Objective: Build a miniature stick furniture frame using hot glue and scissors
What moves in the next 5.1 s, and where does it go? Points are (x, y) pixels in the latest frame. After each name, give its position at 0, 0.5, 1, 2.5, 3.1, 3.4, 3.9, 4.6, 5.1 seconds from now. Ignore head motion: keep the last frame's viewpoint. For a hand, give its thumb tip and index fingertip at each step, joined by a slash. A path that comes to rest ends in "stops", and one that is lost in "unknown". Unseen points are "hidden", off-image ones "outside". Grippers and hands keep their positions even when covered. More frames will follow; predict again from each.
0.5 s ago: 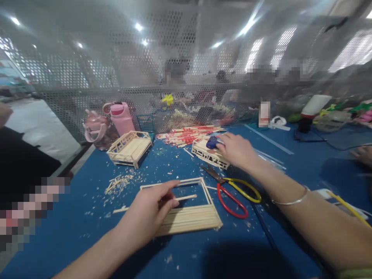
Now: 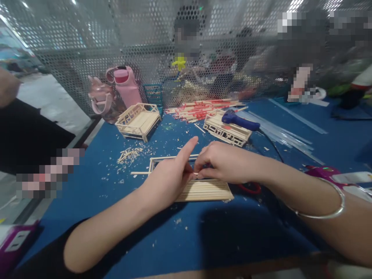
rectangular slatted stick frame: (195, 184) (195, 184) (195, 184) (195, 184) (195, 184) (186, 181) (191, 180) (188, 202) (189, 199)
long thin wooden stick: (169, 174) (178, 156) (179, 161) (183, 180) (183, 183) (185, 180) (185, 179) (187, 198) (186, 193)
left hand: (190, 173)/(197, 140) (138, 160)/(137, 171) (148, 174)/(142, 187) (155, 176)/(154, 187) (158, 182)/(155, 188) (159, 182)/(157, 187) (159, 181)/(157, 175) (161, 222)/(156, 213) (177, 192)/(173, 193)
right hand: (197, 175)/(197, 179) (207, 171)/(209, 174) (210, 172)/(210, 174) (208, 179)/(215, 188) (211, 178)/(214, 187) (217, 174)/(210, 180) (216, 174)/(204, 173) (223, 199)/(218, 216) (211, 180)/(215, 191)

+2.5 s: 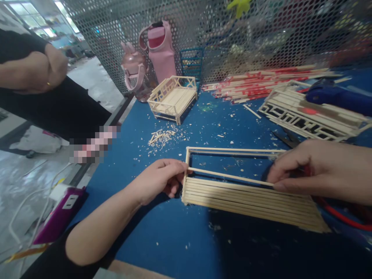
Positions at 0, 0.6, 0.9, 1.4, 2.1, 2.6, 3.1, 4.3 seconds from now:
rectangular slatted stick frame: (244, 186) (244, 186) (241, 182) (246, 182) (248, 216) (241, 205) (238, 202) (338, 224)
long thin wooden stick: (231, 177) (231, 180) (233, 177) (233, 175) (239, 204) (232, 194) (226, 195) (357, 227)
left hand: (191, 164)/(189, 178) (197, 173)/(190, 179) (196, 173)/(192, 177) (197, 172)/(190, 162) (201, 228)/(189, 207) (232, 197)/(217, 191) (252, 153)/(257, 166) (247, 173)/(244, 173)
right hand: (273, 182)/(284, 198) (281, 183)/(285, 196) (291, 178)/(273, 183) (290, 178)/(266, 172) (329, 232)/(291, 242) (275, 183)/(285, 203) (270, 177)/(275, 192) (369, 167)/(326, 171)

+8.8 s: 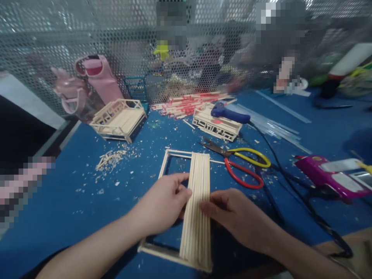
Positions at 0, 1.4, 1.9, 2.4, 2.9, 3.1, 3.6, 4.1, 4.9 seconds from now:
rectangular slatted stick frame: (187, 206) (188, 209) (188, 210) (187, 192) (187, 200) (186, 195) (180, 155) (180, 160) (180, 166)
long thin wooden stick: (188, 201) (188, 206) (188, 205) (188, 191) (187, 198) (185, 191) (184, 155) (187, 159) (186, 171)
left hand: (196, 192)/(198, 179) (198, 196)/(201, 181) (192, 199)/(190, 182) (196, 200)/(197, 180) (200, 203)/(195, 184) (199, 199)/(197, 191) (193, 175)/(201, 168) (189, 182)/(204, 173) (193, 179)/(198, 158)
right hand: (199, 205)/(215, 225) (194, 158)/(194, 161) (210, 147)/(220, 158) (198, 167)/(205, 176) (194, 167)/(200, 178) (193, 168)/(195, 175) (191, 168)/(188, 154) (236, 137)/(230, 116) (188, 141)/(198, 147)

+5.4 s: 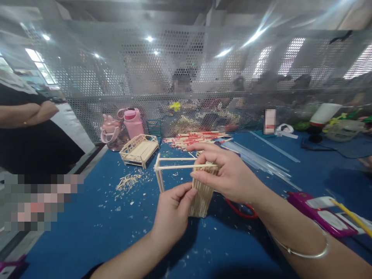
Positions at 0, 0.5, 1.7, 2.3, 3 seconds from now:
rectangular slatted stick frame: (189, 184) (188, 184) (190, 222) (188, 221) (185, 226)
long thin wooden stick: (193, 189) (192, 187) (190, 217) (189, 217) (186, 220)
left hand: (196, 188)/(205, 184) (197, 187)/(207, 184) (191, 199)/(190, 201) (191, 199)/(190, 202) (193, 197)/(187, 200)
right hand: (193, 172)/(198, 175) (196, 169)/(194, 167) (190, 180)/(183, 177) (205, 270)/(195, 259) (228, 164)/(228, 168)

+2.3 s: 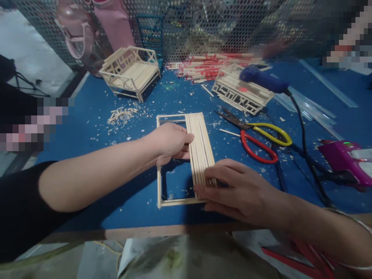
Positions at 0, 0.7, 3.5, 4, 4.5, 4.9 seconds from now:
blue hot glue gun: (262, 80) (262, 80) hidden hidden (314, 48) (257, 65)
rectangular slatted stick frame: (189, 159) (185, 163) (190, 159) (190, 157) (187, 160) (178, 152)
long thin wooden stick: (191, 155) (186, 158) (193, 155) (194, 154) (189, 158) (182, 150)
left hand: (195, 137)/(195, 139) (199, 134)/(191, 136) (193, 146)/(192, 142) (196, 139)/(194, 141) (190, 137)/(189, 136) (201, 130)/(186, 131)
right hand: (206, 203)/(195, 192) (260, 92)/(256, 99) unknown

